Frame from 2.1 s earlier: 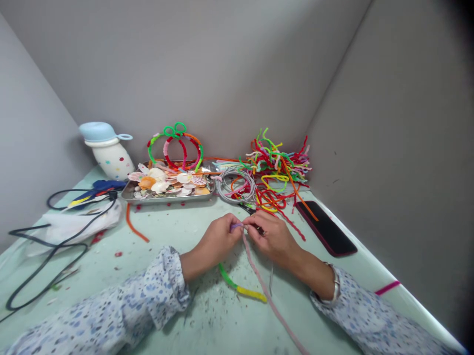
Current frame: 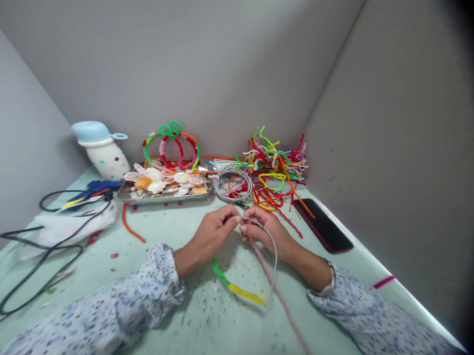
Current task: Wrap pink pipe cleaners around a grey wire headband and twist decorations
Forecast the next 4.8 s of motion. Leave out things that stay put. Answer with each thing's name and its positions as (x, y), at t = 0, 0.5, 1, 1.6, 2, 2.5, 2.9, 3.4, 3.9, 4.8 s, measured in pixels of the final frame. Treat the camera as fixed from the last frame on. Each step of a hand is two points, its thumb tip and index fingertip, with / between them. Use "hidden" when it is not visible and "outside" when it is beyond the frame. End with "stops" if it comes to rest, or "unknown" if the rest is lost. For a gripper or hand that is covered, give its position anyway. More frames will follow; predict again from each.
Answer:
grey wire headband with green and yellow wrapping: (219, 273) (218, 272) (213, 272) (209, 271) (208, 270) (213, 274) (220, 275) (224, 277) (220, 277) (223, 268)
long pale pink pipe cleaner: (276, 288) (292, 285) (292, 284) (294, 280) (298, 280) (302, 285) (302, 285) (302, 285) (302, 285) (253, 207)
left hand: (239, 217)/(241, 226) (240, 217)/(240, 227) (240, 218)/(240, 228) (242, 222)/(239, 229) (243, 224)/(239, 232) (242, 228)/(239, 234) (243, 231)/(235, 234) (239, 226)/(239, 232) (244, 230)/(239, 236) (239, 220)/(237, 226)
right hand: (240, 229)/(244, 223) (243, 224)/(245, 223) (243, 226)/(244, 223) (245, 226)/(243, 225) (247, 226)/(242, 226) (248, 226)/(243, 226) (247, 226)/(244, 227) (248, 226)/(244, 225) (247, 225)/(244, 226) (260, 204)/(257, 206)

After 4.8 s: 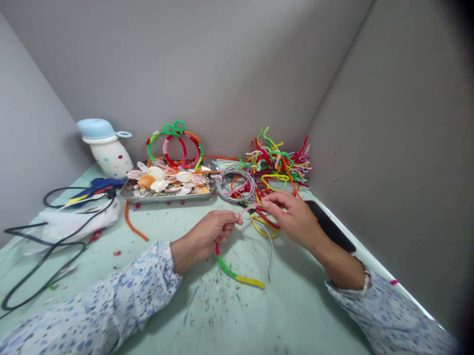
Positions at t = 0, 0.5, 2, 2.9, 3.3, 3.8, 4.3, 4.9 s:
grey wire headband with green and yellow wrapping: (224, 267) (227, 267) (224, 277) (224, 273) (224, 274) stops
long pale pink pipe cleaner: (256, 206) (266, 202) (289, 180) (273, 183) (284, 187) (307, 208) (306, 216) (317, 292)
left hand: (241, 218)/(239, 224) (244, 219)/(237, 225) (247, 232)/(245, 235) (244, 225)/(240, 229) (243, 225)/(240, 230) (241, 228)/(237, 230) stops
right hand: (262, 202)/(259, 205) (248, 220)/(242, 218) (246, 220)/(246, 226) (243, 222)/(243, 224) (244, 223)/(242, 225) (246, 227)/(244, 230) (248, 228)/(243, 230) (250, 229)/(243, 233)

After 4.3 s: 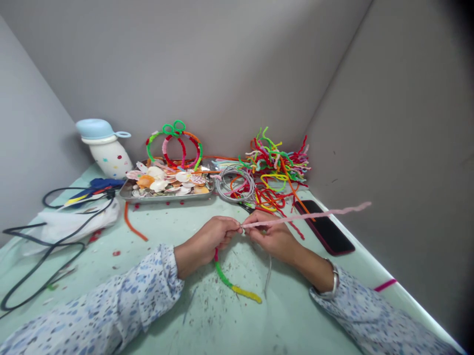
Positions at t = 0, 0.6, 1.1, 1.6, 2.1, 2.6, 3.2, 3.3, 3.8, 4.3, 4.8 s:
long pale pink pipe cleaner: (305, 217) (315, 292) (307, 240) (288, 304) (292, 299) (297, 297) (281, 299) (280, 299) (278, 294) (277, 296) (274, 292)

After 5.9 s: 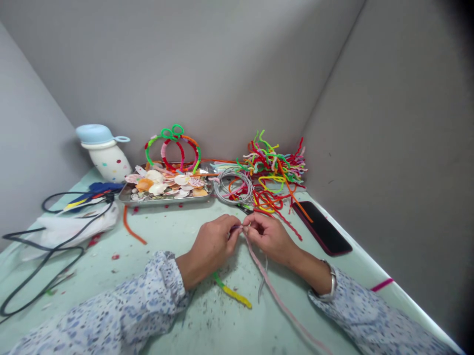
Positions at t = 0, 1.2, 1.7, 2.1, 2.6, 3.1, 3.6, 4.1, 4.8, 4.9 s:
long pale pink pipe cleaner: (276, 298) (276, 295) (275, 297) (275, 298) (271, 295) (268, 290) (268, 288) (275, 288) (307, 286) (307, 287)
right hand: (245, 229)/(243, 228) (248, 230)/(244, 230) (247, 230)/(243, 229) (248, 230)/(243, 229) (249, 229)/(243, 228) (250, 219)/(247, 225) (243, 230)/(243, 230) (243, 232)/(243, 231) (250, 231)/(243, 232) (249, 232)/(244, 233)

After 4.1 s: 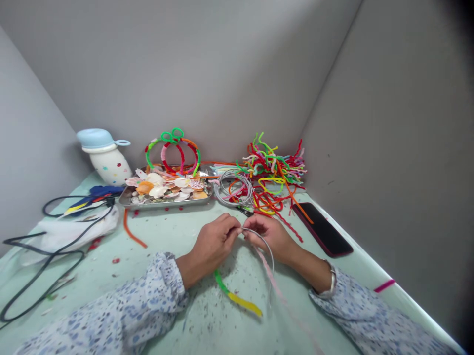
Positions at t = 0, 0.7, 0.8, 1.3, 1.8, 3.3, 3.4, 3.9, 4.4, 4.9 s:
grey wire headband with green and yellow wrapping: (220, 281) (216, 278) (215, 278) (202, 265) (220, 275) (225, 281) (225, 281) (226, 281) (223, 279) (219, 279)
long pale pink pipe cleaner: (276, 289) (308, 287) (308, 288) (311, 290) (264, 214) (272, 201) (272, 201) (271, 201) (271, 202) (282, 209)
left hand: (239, 229)/(242, 234) (245, 232)/(242, 238) (245, 234)/(242, 239) (245, 243)/(238, 246) (240, 224)/(237, 230) (239, 228)/(240, 234) (239, 229)/(240, 233) (238, 230)/(241, 234) (237, 228)/(242, 231) (238, 227)/(244, 231)
right hand: (243, 233)/(243, 232) (250, 233)/(244, 234) (249, 233)/(244, 234) (251, 240)/(242, 242) (264, 207)/(261, 212) (245, 228)/(243, 230) (246, 228)/(243, 231) (245, 228)/(241, 230) (244, 227)/(243, 223) (248, 228)/(244, 223)

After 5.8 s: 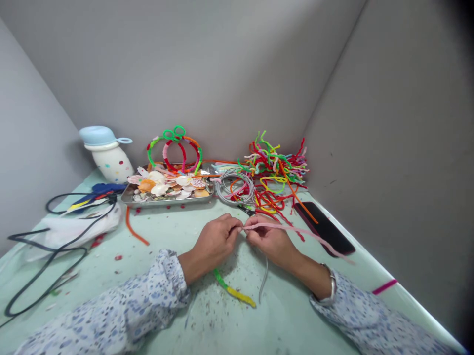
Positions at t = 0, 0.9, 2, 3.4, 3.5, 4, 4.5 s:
long pale pink pipe cleaner: (300, 231) (307, 263) (304, 280) (303, 284) (303, 284) (303, 288) (311, 293)

